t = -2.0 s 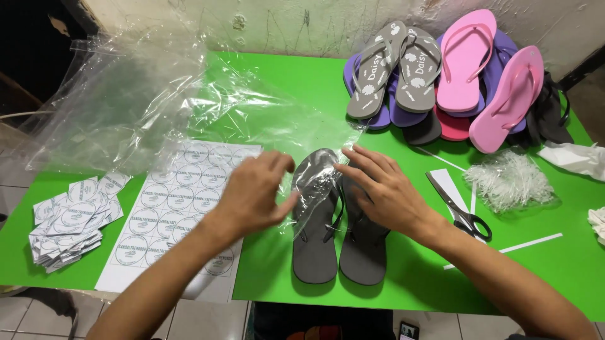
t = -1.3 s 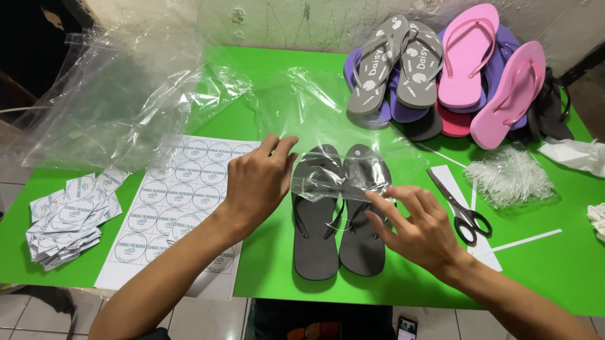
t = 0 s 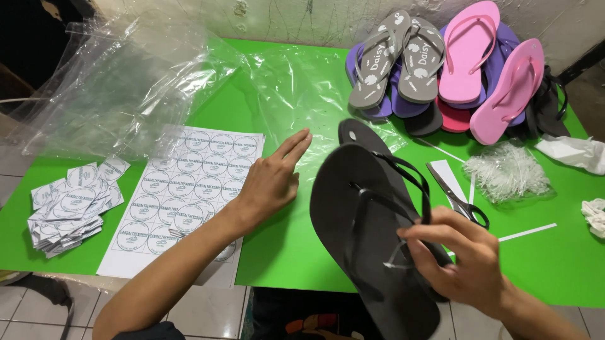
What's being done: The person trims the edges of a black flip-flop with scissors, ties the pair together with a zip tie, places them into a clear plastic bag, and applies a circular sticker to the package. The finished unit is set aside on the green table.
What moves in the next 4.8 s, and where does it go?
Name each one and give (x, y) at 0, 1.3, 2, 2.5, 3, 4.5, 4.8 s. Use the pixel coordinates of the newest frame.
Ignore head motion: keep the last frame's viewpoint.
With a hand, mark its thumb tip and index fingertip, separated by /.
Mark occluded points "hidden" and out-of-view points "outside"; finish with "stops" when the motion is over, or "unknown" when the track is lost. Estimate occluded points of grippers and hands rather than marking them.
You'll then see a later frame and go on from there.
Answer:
pair of black flip-flops: (376, 231) (355, 209) (333, 176) (310, 147) (305, 126) (310, 129) (308, 141)
clear plastic bag: (312, 109) (312, 107) (307, 104) (308, 112) (307, 138) (306, 154) (306, 169)
left hand: (283, 176)/(309, 136) (286, 180)/(325, 145) (280, 181)/(327, 152) (283, 186)/(323, 160) (276, 208)/(309, 178) (390, 277)/(366, 227) (393, 288)/(364, 242)
right hand: (412, 238)/(408, 232) (370, 207)/(355, 187) (343, 167)/(328, 145) (326, 141)/(314, 115) (307, 118)/(307, 104) (301, 188)/(301, 143) (325, 196)/(316, 169)

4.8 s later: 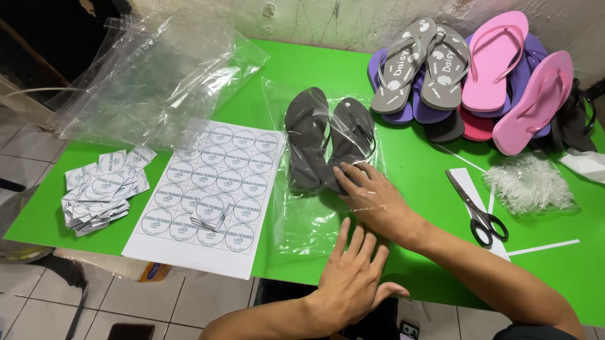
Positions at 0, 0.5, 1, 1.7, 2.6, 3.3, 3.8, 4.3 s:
left hand: (409, 291)/(380, 244) (404, 292)/(376, 270) (263, 224)/(262, 211) (261, 236)/(231, 214) (245, 241)/(234, 214) (314, 244)/(305, 215) (341, 261)/(345, 246) (356, 256)/(349, 231)
right hand: (342, 197)/(335, 169) (363, 205)/(344, 172) (340, 133)/(339, 133) (295, 77)/(304, 75) (259, 68)/(265, 52) (378, 113)/(382, 115) (351, 122)/(365, 109) (371, 127)/(358, 114)

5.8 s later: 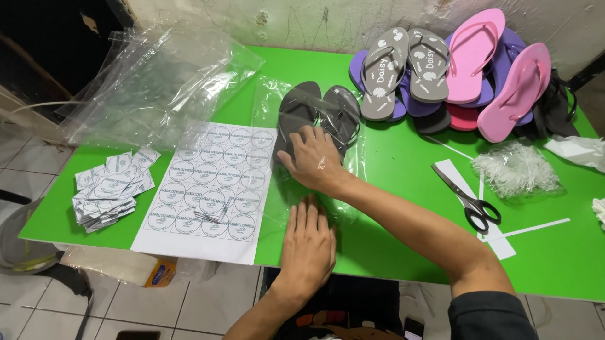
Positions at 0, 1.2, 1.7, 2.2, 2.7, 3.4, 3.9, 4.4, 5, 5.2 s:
pair of black flip-flops: (317, 121) (312, 127) (311, 130) (308, 131) (316, 135) stops
clear plastic bag: (310, 156) (314, 159) (314, 161) (311, 162) (316, 163) stops
left hand: (333, 228)/(320, 205) (382, 255)/(368, 212) (384, 259)/(367, 213) (383, 259)/(367, 214) (340, 246)/(324, 202) (314, 231)/(286, 190) (272, 242)/(273, 213) (201, 220)/(196, 208) (213, 220)/(213, 213) (212, 224)/(212, 222)
right hand: (278, 153)/(294, 139) (309, 181)/(306, 151) (312, 174)/(320, 157) (318, 172)/(315, 159) (370, 227)/(360, 221) (387, 233)/(388, 215) (385, 229)/(386, 220) (404, 246)/(407, 251) (401, 249)/(405, 251) (400, 250)/(404, 251)

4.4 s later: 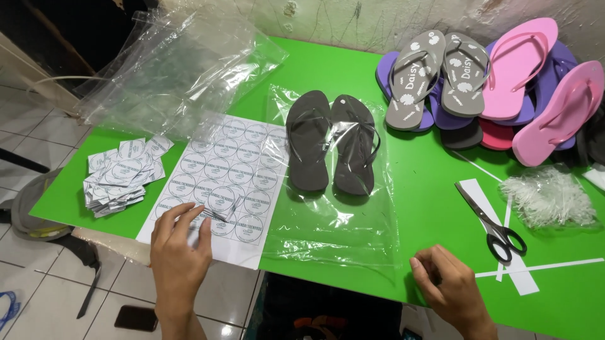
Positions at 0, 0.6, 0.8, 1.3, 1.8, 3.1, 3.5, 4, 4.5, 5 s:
small white sticker with round logo: (220, 201) (220, 201) (224, 207) (219, 216) (348, 246) (360, 173) (361, 173) (369, 183) stops
left hand: (206, 221)/(202, 208) (218, 220)/(219, 213) (217, 225)/(217, 223) (205, 220)/(210, 223) (332, 252)/(338, 248) (371, 211)/(360, 178) (370, 212)/(363, 176) (293, 274)/(305, 227) (264, 246)/(270, 243) (265, 254)/(275, 240)
right hand: (415, 266)/(417, 271) (411, 269)/(415, 271) (410, 270)/(414, 271) (409, 272)/(412, 272) (416, 267)/(419, 271) (406, 271)/(409, 271) (406, 271)/(408, 272) (407, 272)/(421, 233) (421, 265)/(418, 256) (417, 256)/(417, 246)

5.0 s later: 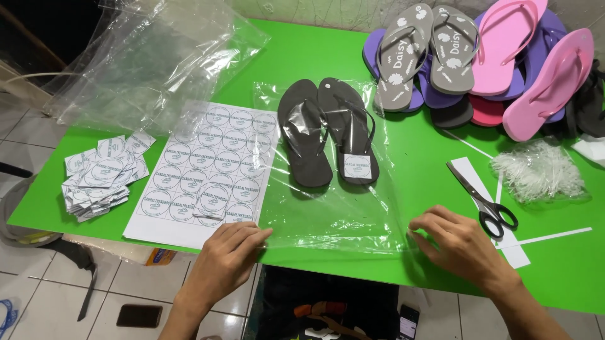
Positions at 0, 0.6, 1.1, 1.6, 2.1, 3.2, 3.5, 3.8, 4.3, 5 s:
left hand: (259, 247)/(269, 232) (264, 251)/(267, 237) (264, 240)/(258, 240) (264, 235)/(256, 237) (268, 239)/(262, 239) (248, 252)/(283, 229) (284, 260)/(290, 233) (305, 248)/(310, 216) (344, 268)/(343, 225) (281, 161)/(277, 140)
right hand: (413, 237)/(412, 227) (411, 235)/(409, 229) (412, 232)/(414, 229) (405, 224)/(417, 228) (410, 224)/(422, 229) (410, 237)/(404, 218) (406, 239)/(390, 212) (381, 249)/(371, 213) (354, 268)/(347, 224) (385, 138)/(396, 122)

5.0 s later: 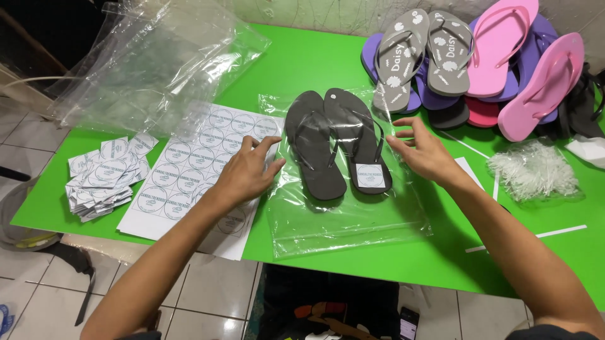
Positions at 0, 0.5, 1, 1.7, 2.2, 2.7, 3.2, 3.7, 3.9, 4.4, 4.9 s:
pair of black flip-flops: (337, 144) (321, 123) (285, 50) (279, 45) (279, 52) stops
clear plastic bag: (340, 170) (327, 150) (285, 73) (276, 71) stops
small white sticker with round logo: (370, 176) (347, 161) (299, 86) (288, 79) stops
left hand: (283, 161)/(279, 141) (256, 118)/(272, 101) (232, 36)/(238, 26) (292, 46)/(282, 23) (305, 162)/(303, 149) (354, 154)/(336, 130) (395, 198)/(407, 176) (410, 199)/(387, 160) (447, 184)/(433, 154) (365, 144)/(346, 117) (402, 176)/(397, 146)
right hand: (385, 139)/(394, 124) (368, 118)/(370, 105) (324, 47)/(328, 40) (312, 54)/(321, 42) (369, 138)/(348, 121) (352, 134)/(349, 120) (427, 195)/(405, 176) (438, 252)/(436, 236) (444, 247)/(442, 236) (496, 235)/(510, 215) (472, 222)/(485, 202)

